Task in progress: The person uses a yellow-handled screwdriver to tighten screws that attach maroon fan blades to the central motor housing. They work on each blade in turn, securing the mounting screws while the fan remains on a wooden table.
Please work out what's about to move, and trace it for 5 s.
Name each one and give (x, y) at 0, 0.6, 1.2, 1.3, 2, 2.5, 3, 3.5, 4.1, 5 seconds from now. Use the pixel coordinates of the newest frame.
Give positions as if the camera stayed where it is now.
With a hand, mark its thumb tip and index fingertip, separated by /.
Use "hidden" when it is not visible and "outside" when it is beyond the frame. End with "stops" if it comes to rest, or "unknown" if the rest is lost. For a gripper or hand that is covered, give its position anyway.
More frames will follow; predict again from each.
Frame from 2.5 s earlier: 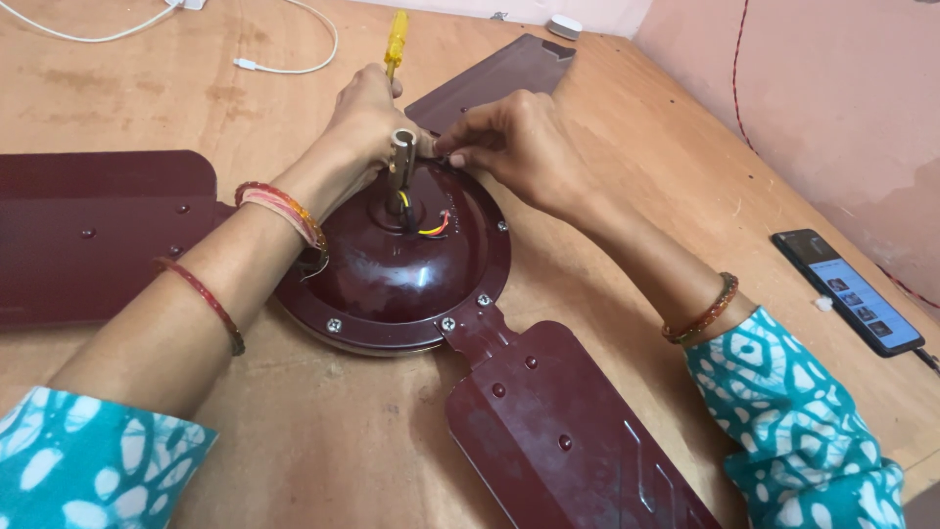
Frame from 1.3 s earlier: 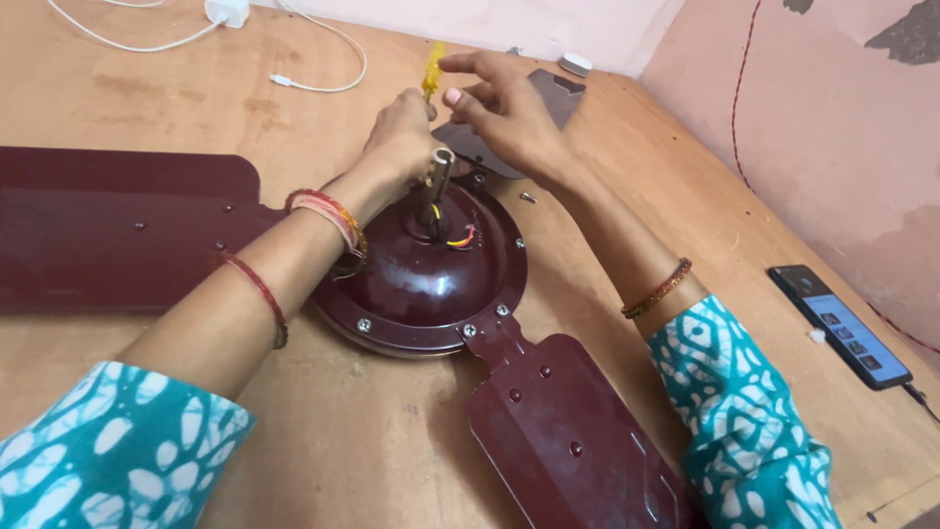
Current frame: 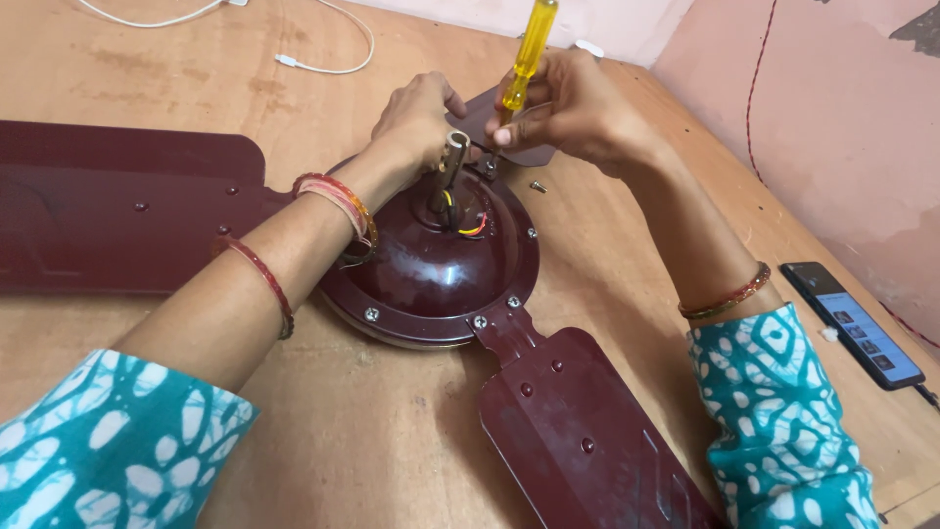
yellow-handled screwdriver: (519, 88) (515, 95) (516, 99) (513, 99) (515, 94) (524, 102) (518, 102) (523, 112) stops
left hand: (471, 160)/(452, 112) (476, 121)/(450, 122) (484, 173)/(481, 149) (496, 171)/(475, 150) (493, 163)/(479, 147) (501, 159)/(484, 139) (495, 149)/(495, 130) (496, 157)/(495, 142) (500, 166)/(497, 145) (509, 157)/(499, 145)
right hand: (499, 140)/(501, 108) (491, 140)/(497, 115) (490, 142)/(504, 126) (489, 142)/(500, 123) (542, 42)/outside (549, 38)/(577, 27) (563, 31)/(557, 4) (536, 41)/(568, 36) (557, 38)/(571, 31) (532, 46)/(555, 39)

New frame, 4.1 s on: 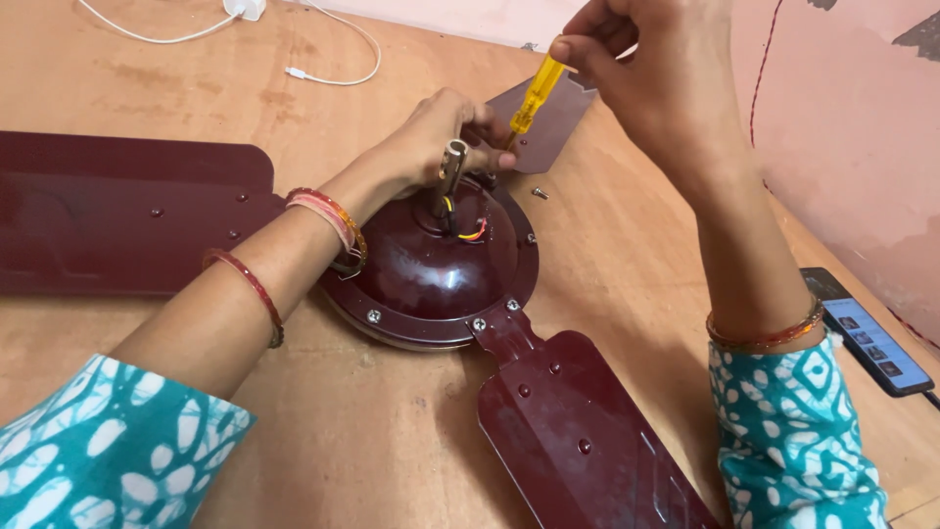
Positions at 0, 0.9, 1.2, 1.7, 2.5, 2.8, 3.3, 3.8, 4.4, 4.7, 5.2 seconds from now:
right hand: (566, 43)/(580, 36) (540, 51)/(563, 44) (557, 48)/(555, 16) (555, 47)/(571, 39) (562, 54)/(555, 31) (555, 51)/(559, 35) (561, 63)/(538, 37) (568, 64)/(546, 45) (550, 63)/(549, 46) (551, 67)/(558, 47) (547, 61)/(555, 33)

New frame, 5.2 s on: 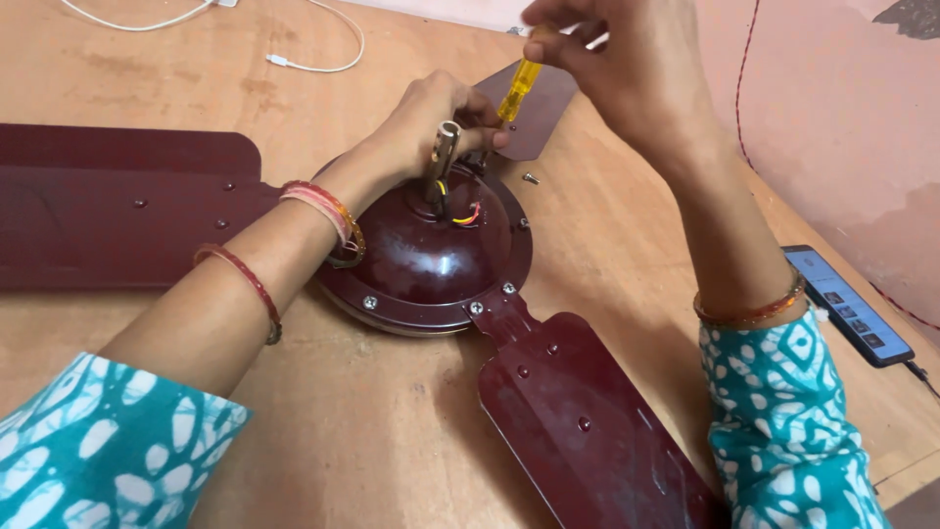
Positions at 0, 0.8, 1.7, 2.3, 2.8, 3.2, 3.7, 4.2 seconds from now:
right hand: (534, 41)/(542, 11) (558, 36)/(534, 14) (543, 30)/outside (559, 19)/outside (547, 23)/(565, 3) (556, 28)/(552, 4) (546, 32)/(563, 1) (546, 41)/(549, 6)

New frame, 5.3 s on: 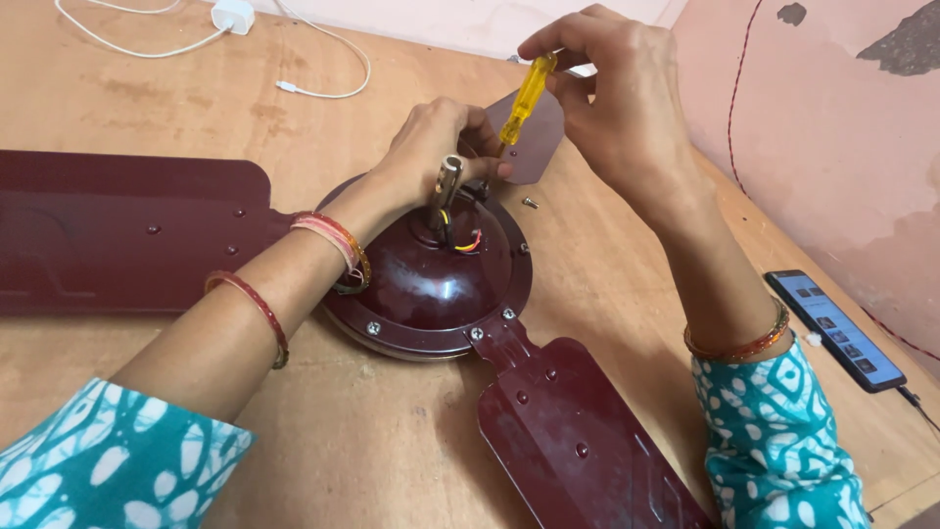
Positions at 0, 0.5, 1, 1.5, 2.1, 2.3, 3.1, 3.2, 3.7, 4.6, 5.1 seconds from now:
right hand: (559, 70)/(531, 42) (574, 62)/(540, 38) (581, 68)/(549, 48) (562, 69)/(547, 45) (574, 77)/(538, 53) (568, 73)/(544, 49) (568, 66)/(554, 41) (570, 64)/(552, 43) (547, 60)/(556, 46) (536, 67)/(560, 62) (550, 65)/(544, 47)

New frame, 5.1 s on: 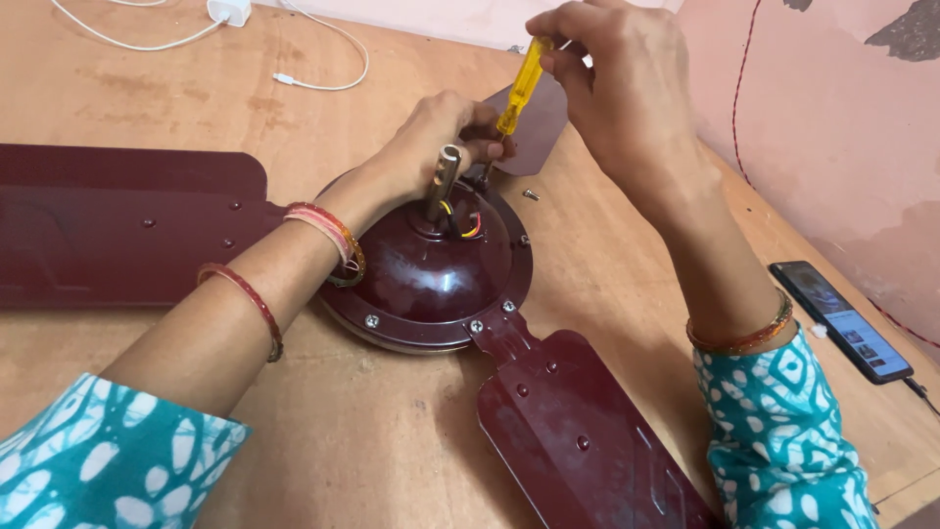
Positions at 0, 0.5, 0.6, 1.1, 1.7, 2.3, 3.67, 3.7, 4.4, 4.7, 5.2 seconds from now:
left hand: (493, 149)/(504, 144) (504, 158)/(494, 146) (501, 155)/(495, 146) (502, 163)/(496, 146) (505, 158)/(499, 146) (505, 159)/(500, 143) (497, 163)/(494, 146) stops
right hand: (552, 50)/(545, 31) (530, 55)/(556, 38) (541, 57)/(545, 25) (538, 52)/(556, 43) (552, 63)/(549, 41) (522, 64)/(538, 46) (605, 151)/(608, 125) (612, 163)/(616, 138) (845, 271)/(859, 284) (838, 280)/(845, 294) (852, 297)/(856, 305)

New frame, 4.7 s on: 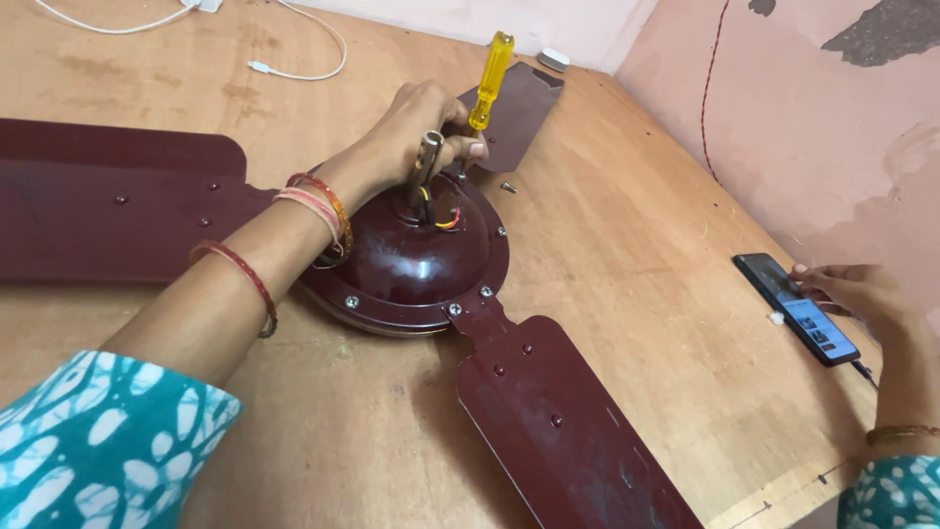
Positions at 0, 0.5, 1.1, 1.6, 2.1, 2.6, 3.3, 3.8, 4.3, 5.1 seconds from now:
right hand: (796, 269)/(803, 282) (809, 285)/(812, 293) (757, 165)/(768, 157) (509, 71)/(497, 21) (493, 73)/(495, 53) (485, 73)/(497, 50) (491, 76)/(495, 41) (495, 66)/(497, 33) (534, 156)/(536, 156) (518, 210)/(505, 191)

